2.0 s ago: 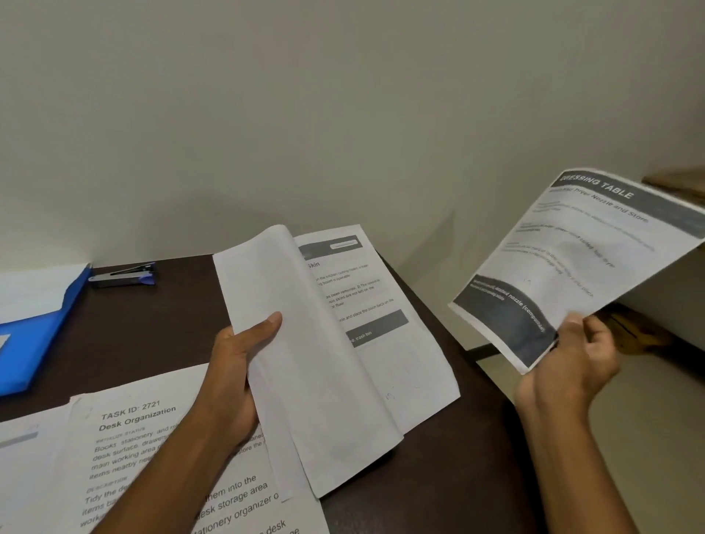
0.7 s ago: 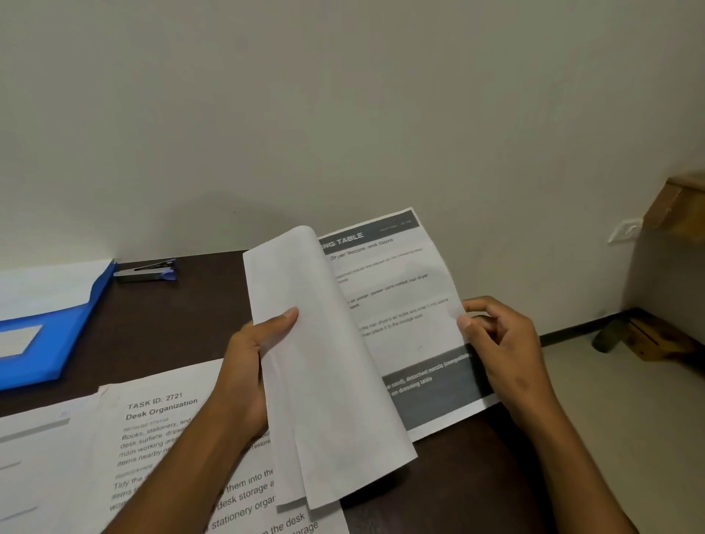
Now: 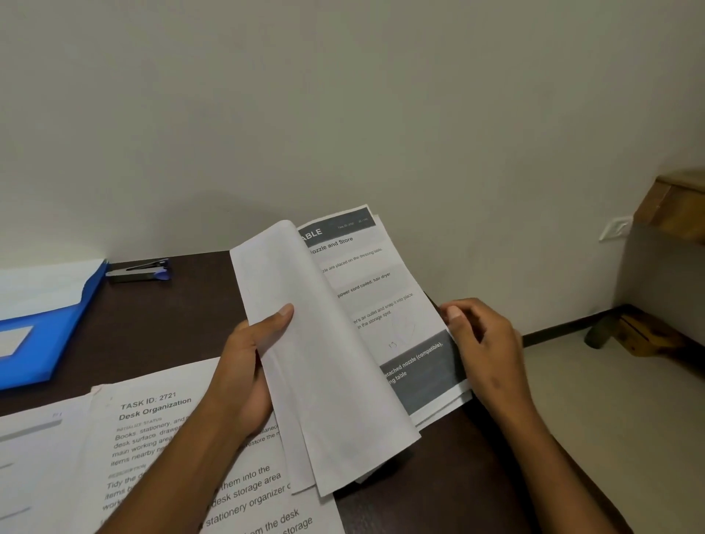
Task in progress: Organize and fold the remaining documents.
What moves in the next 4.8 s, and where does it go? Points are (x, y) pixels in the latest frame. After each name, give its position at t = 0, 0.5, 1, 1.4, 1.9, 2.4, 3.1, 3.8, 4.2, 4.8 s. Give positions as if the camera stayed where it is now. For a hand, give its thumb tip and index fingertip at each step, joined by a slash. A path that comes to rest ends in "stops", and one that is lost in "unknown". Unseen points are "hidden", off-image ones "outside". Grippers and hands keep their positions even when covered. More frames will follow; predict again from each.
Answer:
Dressing Table printed sheet with dark bands: (361, 325) (362, 333) (364, 328) (345, 301) (308, 318) (319, 359) (320, 359) hidden hidden hidden
paper stack with blinkit cover page: (328, 358) (326, 361) (327, 359) (320, 363) (361, 348) (345, 348) (357, 347) (317, 349) (354, 334) (421, 324)
left hand: (292, 314)/(303, 300) (294, 313)/(305, 301) (298, 314)/(305, 303) (301, 311)/(310, 305) (290, 305)/(304, 296) (291, 313)/(297, 297) (299, 314)/(301, 295) (245, 279)/(307, 292) (293, 294)/(314, 267) (349, 326)/(324, 288)
right hand: (456, 307)/(445, 312) (442, 316)/(436, 311) (429, 324)/(441, 314) (365, 343)/(379, 330) (272, 420)/(297, 404) (416, 296)/(413, 314) (401, 279)/(384, 274) (368, 288)/(355, 268) (418, 264)/(389, 279) (460, 321)/(465, 295)

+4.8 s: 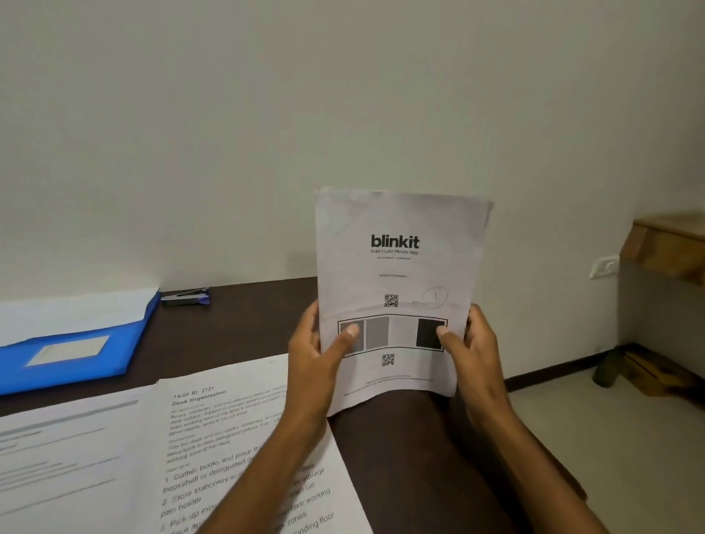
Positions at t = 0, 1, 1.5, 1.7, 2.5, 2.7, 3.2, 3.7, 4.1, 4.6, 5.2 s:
paper stack with blinkit cover page: (397, 299) (415, 400) (416, 414) (379, 425) stops
Desk Organization paper stack: (248, 457) (248, 457) (248, 457) (248, 457) (270, 479) (272, 477) (296, 273) (277, 306) (268, 441) (266, 455) (266, 453)
left hand: (356, 324)/(338, 299) (336, 406)/(350, 406) (340, 404)/(342, 407) (290, 393)/(291, 363) (166, 416)/(174, 370) (164, 419)/(175, 374) (155, 265)/(182, 266) (173, 330)/(207, 318) (184, 414)/(198, 418) (157, 427)/(159, 448) (153, 435)/(157, 448)
right hand: (440, 325)/(443, 305) (460, 370)/(463, 380) (460, 376)/(458, 370) (439, 373)/(445, 355) (295, 418)/(326, 416) (295, 413)/(314, 420) (343, 257)/(347, 263) (328, 322)/(327, 319) (323, 390)/(318, 385) (326, 394)/(329, 403) (326, 402)/(332, 408)

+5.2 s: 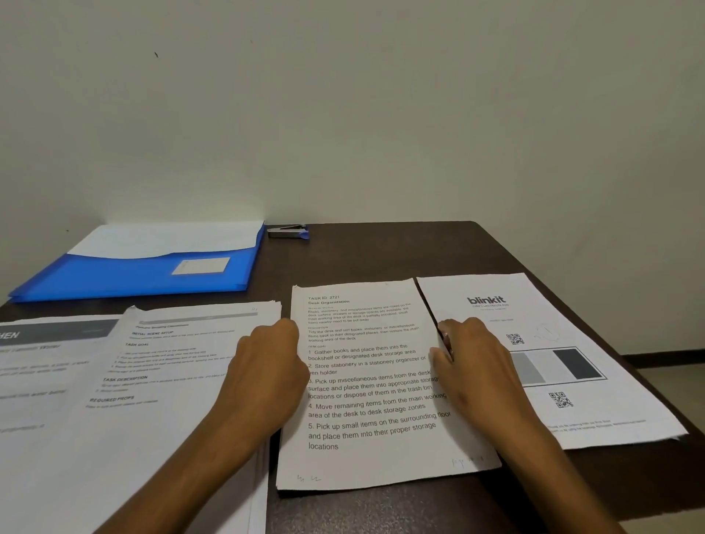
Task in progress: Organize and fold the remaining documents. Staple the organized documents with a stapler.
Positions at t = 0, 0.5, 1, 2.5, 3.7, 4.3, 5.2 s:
paper stack with blinkit cover page: (531, 355) (531, 355) (530, 357) (523, 337) stops
small metal stapler with blue tips: (287, 232) (287, 232) (287, 232) (287, 232) (287, 232) (298, 231) (302, 222)
left hand: (281, 341)/(288, 352) (286, 337)/(285, 348) (411, 324)/(406, 310) (318, 312)/(317, 297) (283, 314)/(287, 315) (279, 237)/(280, 224) (279, 216)/(281, 212)
right hand: (438, 339)/(443, 346) (431, 336)/(435, 341) (553, 316)/(564, 322) (481, 314)/(482, 290) (412, 316)/(417, 290) (308, 242)/(312, 231) (301, 225)/(305, 215)

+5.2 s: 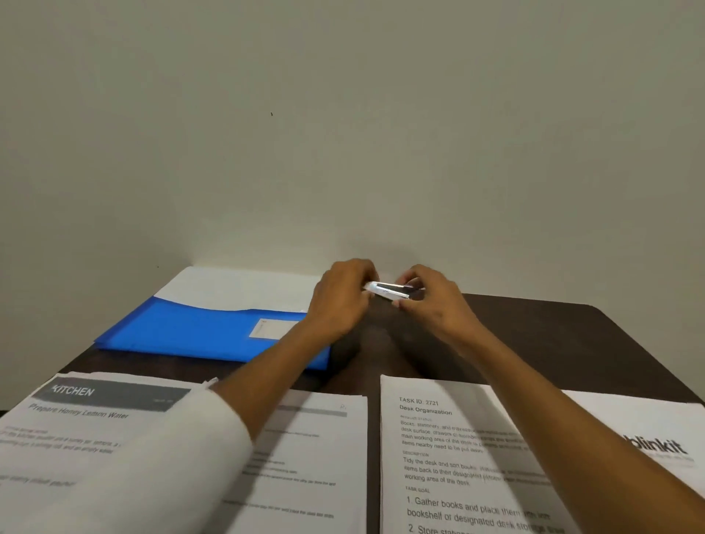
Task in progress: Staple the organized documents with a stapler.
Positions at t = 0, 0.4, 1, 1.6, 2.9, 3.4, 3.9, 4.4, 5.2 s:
Desk Organization paper stack: (474, 501) (474, 501) (474, 501) (474, 501) (474, 501) (489, 533) outside outside outside
small metal stapler with blue tips: (391, 291) (440, 357) (468, 344) (562, 347) (561, 371) (548, 358) (531, 349) (475, 334) (423, 363)
left hand: (371, 285)/(374, 281) (437, 344)/(427, 330) (435, 371)/(432, 359) (366, 404)/(389, 366) (381, 416)/(391, 369) (400, 404)/(392, 383) (404, 406)/(406, 378) (410, 410)/(407, 380) (402, 414)/(404, 372)
right hand: (395, 299)/(400, 287) (447, 336)/(441, 304) (464, 351)/(467, 320) (553, 351)/(543, 339) (550, 369)/(558, 387) (538, 347)/(529, 345) (517, 349)/(515, 339) (463, 338)/(452, 333) (429, 356)/(409, 336)

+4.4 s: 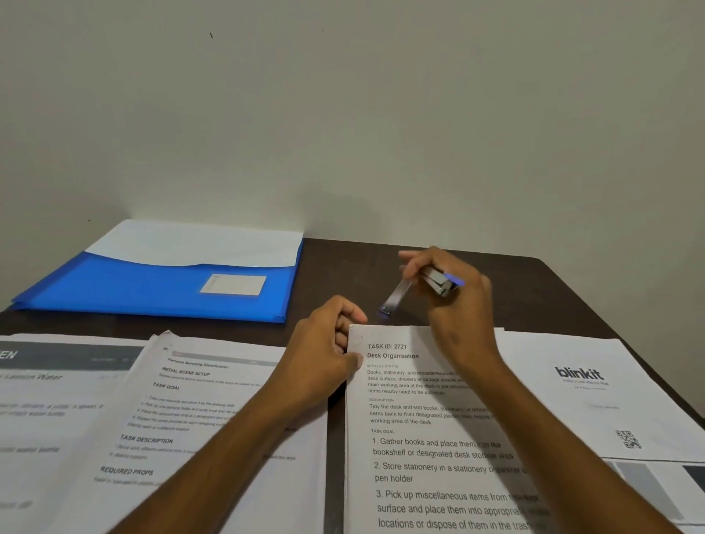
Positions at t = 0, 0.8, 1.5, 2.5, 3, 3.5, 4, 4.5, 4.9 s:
Desk Organization paper stack: (452, 462) (441, 463) (442, 462) (439, 464) (435, 471) (434, 472) (433, 475) (437, 468) (435, 465)
small metal stapler with blue tips: (430, 280) (380, 310) (382, 319) (385, 308) (381, 308) (380, 309) (379, 310) (436, 272) (549, 281)
left hand: (367, 354)/(364, 326) (359, 359)/(362, 319) (363, 356)/(360, 317) (376, 347)/(369, 323) (381, 344)/(370, 344) (379, 346)/(367, 346) (377, 346)/(364, 350) (370, 353)/(370, 332) (390, 344)/(389, 313)
right hand: (418, 285)/(408, 279) (385, 304)/(366, 284) (373, 308)/(370, 288) (382, 296)/(381, 286) (378, 304)/(376, 298) (376, 320)/(372, 312) (371, 319)/(371, 313) (434, 279)/(430, 266) (548, 281)/(542, 278)

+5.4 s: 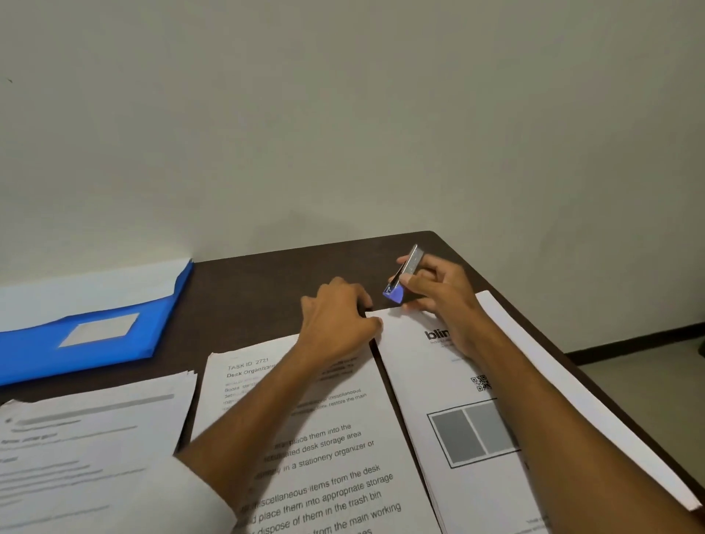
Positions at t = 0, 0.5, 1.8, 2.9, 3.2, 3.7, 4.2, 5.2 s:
paper stack with blinkit cover page: (501, 407) (498, 410) (492, 400) (488, 400) (488, 399) (485, 399) (490, 401) (409, 425)
small metal stapler with blue tips: (404, 274) (399, 279) (394, 284) (392, 287) (392, 282) (389, 281) (420, 270) (284, 293)
left hand: (376, 319)/(372, 313) (368, 317)/(369, 316) (370, 311)/(374, 300) (380, 313)/(376, 298) (400, 311)/(381, 310) (397, 311)/(378, 321) (378, 315)/(379, 310) (42, 352)/(42, 340)
right hand: (404, 278)/(402, 263) (402, 283)/(398, 265) (396, 287)/(387, 270) (388, 289)/(386, 282) (390, 288)/(384, 278) (385, 288)/(382, 285) (422, 273)/(418, 262) (285, 283)/(270, 286)

